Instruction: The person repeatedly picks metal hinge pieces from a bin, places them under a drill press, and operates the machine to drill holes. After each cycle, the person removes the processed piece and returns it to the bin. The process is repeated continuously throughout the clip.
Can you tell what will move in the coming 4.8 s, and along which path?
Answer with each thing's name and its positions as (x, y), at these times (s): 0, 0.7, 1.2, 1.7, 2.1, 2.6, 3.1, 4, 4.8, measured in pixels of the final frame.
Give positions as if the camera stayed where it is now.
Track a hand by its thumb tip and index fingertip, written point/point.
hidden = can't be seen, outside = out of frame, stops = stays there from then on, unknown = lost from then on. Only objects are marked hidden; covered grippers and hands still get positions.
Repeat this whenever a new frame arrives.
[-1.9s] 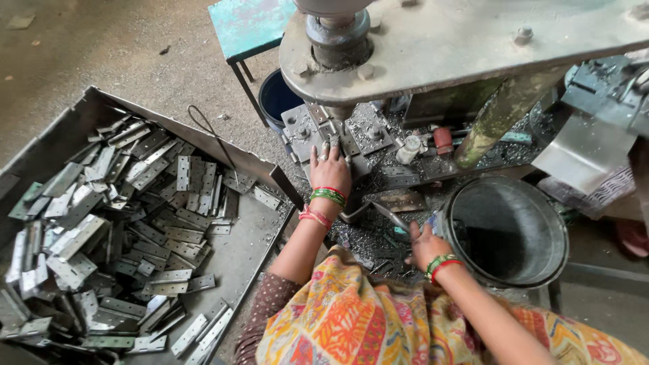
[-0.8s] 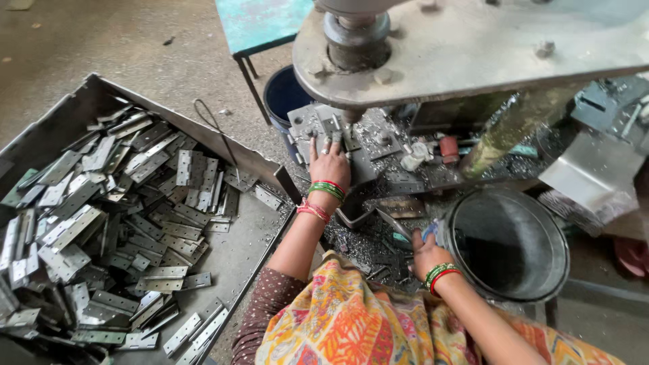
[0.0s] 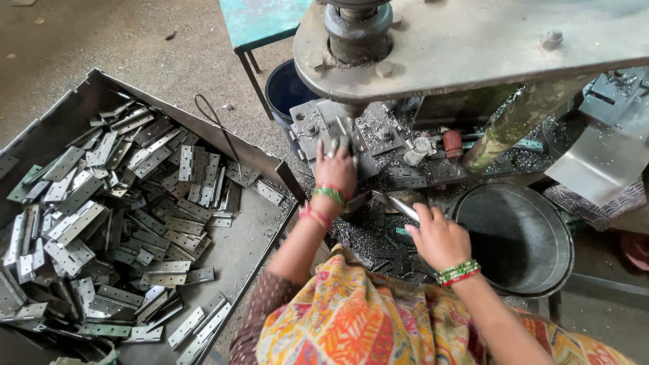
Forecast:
drill press lever with steel handle: (400, 207) (402, 211) (402, 210) (401, 227) (399, 225) (400, 221) (402, 218) (409, 214) (404, 217)
steel hinge: (345, 136) (351, 162) (357, 161) (350, 151) (345, 140) (337, 127) (329, 123) (336, 126) (336, 126)
steel hinge: hidden hidden hidden hidden hidden hidden hidden (217, 186) (315, 154)
left hand: (353, 176)/(352, 165) (360, 176)/(355, 166) (373, 184)/(359, 173) (363, 176)/(353, 167) (356, 165)/(348, 158) (350, 153)/(344, 151) (352, 153)/(345, 153) (233, 188)/(221, 184) (323, 191)/(315, 176)
right hand: (411, 234)/(422, 215) (415, 227)/(424, 220) (413, 229)/(424, 222) (413, 261)/(422, 237) (420, 246)/(426, 232) (413, 256)/(424, 226) (412, 257)/(422, 226) (421, 237)/(434, 225) (414, 240)/(426, 230)

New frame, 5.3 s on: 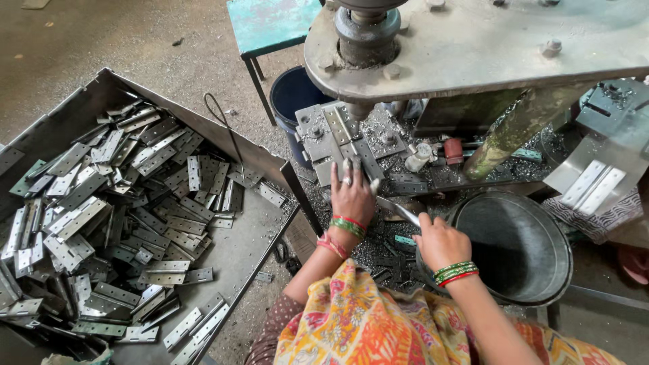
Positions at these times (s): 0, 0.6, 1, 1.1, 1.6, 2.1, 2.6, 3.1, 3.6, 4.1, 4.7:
steel hinge: (342, 124) (339, 115) (333, 104) (332, 102) hidden hidden hidden hidden hidden hidden hidden
steel hinge: (358, 160) (355, 149) (348, 135) (348, 133) (342, 127) (336, 114) (339, 116) (370, 166) (361, 166) (351, 161) (357, 151)
left hand: (374, 181)/(360, 170) (367, 166)/(353, 153) (360, 156)/(348, 150) (356, 160)/(349, 156) (351, 158)/(349, 159) (346, 147)/(343, 152) (348, 148)/(344, 151) (377, 188)/(373, 183) (350, 168)/(347, 158) (345, 165)/(330, 146) (371, 174)/(356, 166)
right hand: (413, 235)/(426, 224) (416, 256)/(427, 230) (413, 259)/(424, 230) (413, 256)/(426, 227) (412, 264)/(425, 233) (420, 251)/(426, 221) (414, 269)/(424, 229) (415, 235)/(425, 214) (417, 235)/(425, 216) (416, 236)/(425, 217) (416, 242)/(424, 218)

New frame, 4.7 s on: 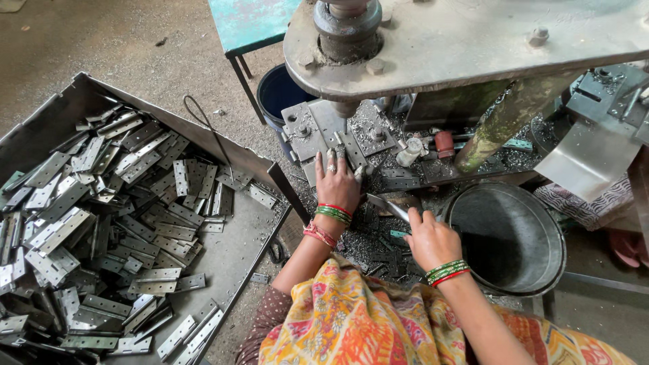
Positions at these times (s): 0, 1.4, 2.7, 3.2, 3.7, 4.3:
drill press lever with steel handle: (393, 209) (390, 213) (408, 205) (405, 205) (403, 205) (399, 209)
steel hinge: (345, 150) (327, 119) stops
steel hinge: hidden hidden (234, 189) (268, 196) (249, 229) (328, 164)
left hand: (359, 173)/(344, 165) (341, 155)/(335, 154) (245, 202)/(240, 195) (267, 208)/(270, 190) (247, 233)/(243, 220) (331, 195)/(336, 181)
right hand: (408, 239)/(415, 215) (403, 259)/(413, 219) (418, 239)/(433, 213) (415, 237)/(427, 208) (412, 236)/(425, 212) (410, 238)/(420, 217)

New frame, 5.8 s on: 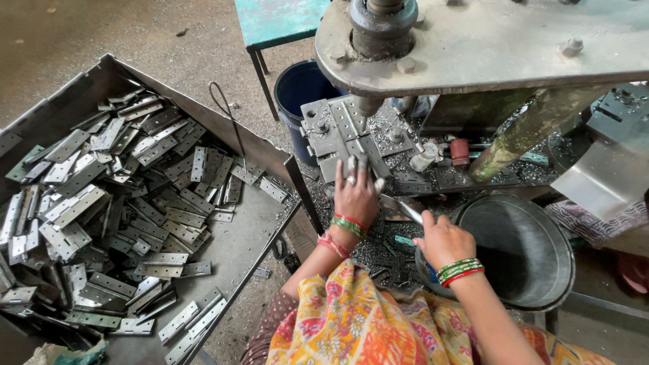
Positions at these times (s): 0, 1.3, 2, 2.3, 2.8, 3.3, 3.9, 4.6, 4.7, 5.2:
drill press lever with steel handle: (408, 210) (404, 206) (403, 222) (405, 206) stops
steel hinge: (350, 119) (342, 102) hidden hidden hidden hidden hidden hidden hidden hidden
steel hinge: (365, 155) (356, 134) (350, 121) (347, 117) (347, 108) (346, 113) (351, 117) (354, 150) (349, 153) (359, 146)
left hand: (377, 182)/(365, 167) (360, 165)/(355, 158) (353, 151)/(349, 151) (357, 150)/(354, 151) (354, 147)/(353, 150) (356, 144)/(351, 150) (364, 153)/(356, 149) (370, 176)/(366, 155) (365, 175)/(353, 150) (379, 163)/(358, 153)
right hand: (415, 240)/(429, 221) (415, 249)/(428, 223) (413, 266)/(423, 225) (415, 250)/(428, 220) (414, 248)/(428, 217) (414, 251)/(427, 219) (413, 243)/(426, 216) stops

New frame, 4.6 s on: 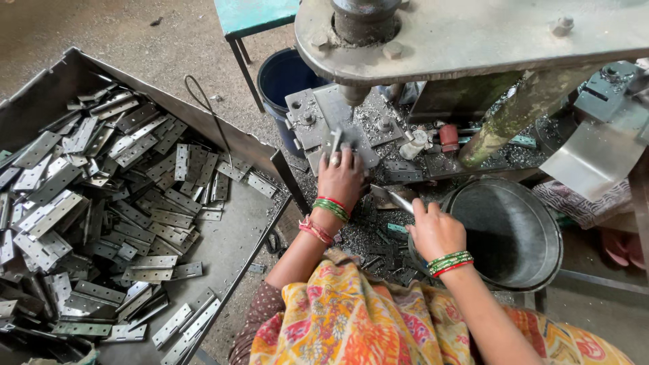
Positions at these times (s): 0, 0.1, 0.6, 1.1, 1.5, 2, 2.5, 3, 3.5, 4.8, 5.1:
steel hinge: (343, 144) (338, 146) (348, 139) (344, 138) (341, 119) (335, 105) (334, 103) (340, 108) stops
left hand: (360, 170)/(355, 148) (355, 169)/(342, 143) (369, 156)/(348, 147) (359, 155)/(344, 146) (350, 150)/(346, 144) (350, 142)/(342, 138) (347, 148)/(346, 142) (220, 172)/(200, 160) (212, 159)/(188, 140) (222, 200)/(217, 198) (213, 210)/(208, 207)
right hand: (408, 228)/(419, 209) (408, 228)/(419, 210) (410, 231)/(419, 212) (408, 248)/(418, 215) (408, 256)/(418, 217) (405, 253)/(416, 213) (412, 252)/(420, 220) (411, 233)/(425, 208) (416, 238)/(429, 205) stops

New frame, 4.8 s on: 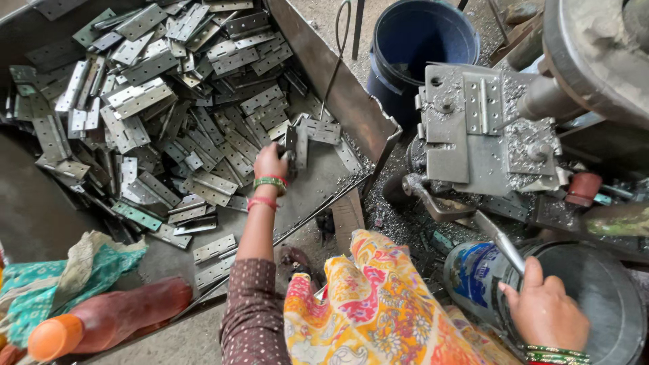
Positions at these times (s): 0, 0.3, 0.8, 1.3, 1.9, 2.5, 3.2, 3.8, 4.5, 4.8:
drill press lever with steel handle: (504, 243) (506, 245) (509, 249) (504, 249) (483, 253) (489, 247) (479, 251) (508, 251) (507, 251) (499, 248)
steel hinge: (484, 104) (484, 104) (484, 104) (484, 104) (480, 98) (469, 89) hidden hidden hidden hidden
steel hinge: (288, 144) (282, 154) (416, 122) (486, 169) (482, 147) (471, 136) (471, 108) (496, 195) (462, 159) (479, 153)
left hand: (285, 152)/(280, 147) (274, 159)/(269, 154) (403, 155)/(409, 143) (492, 216)/(479, 186) (484, 182)/(470, 165) (475, 161)/(462, 152) (467, 148)/(459, 143) (489, 223)/(489, 209) (464, 190)/(456, 155) (485, 188)/(471, 166)
right hand: (503, 288)/(534, 263) (503, 287)/(535, 264) (506, 285)/(533, 273) (498, 287)/(527, 273) (478, 303)/(507, 268) (483, 293)/(512, 265) (479, 293)/(502, 265) (501, 285)/(530, 269) (502, 286)/(529, 275) (497, 285)/(522, 271)

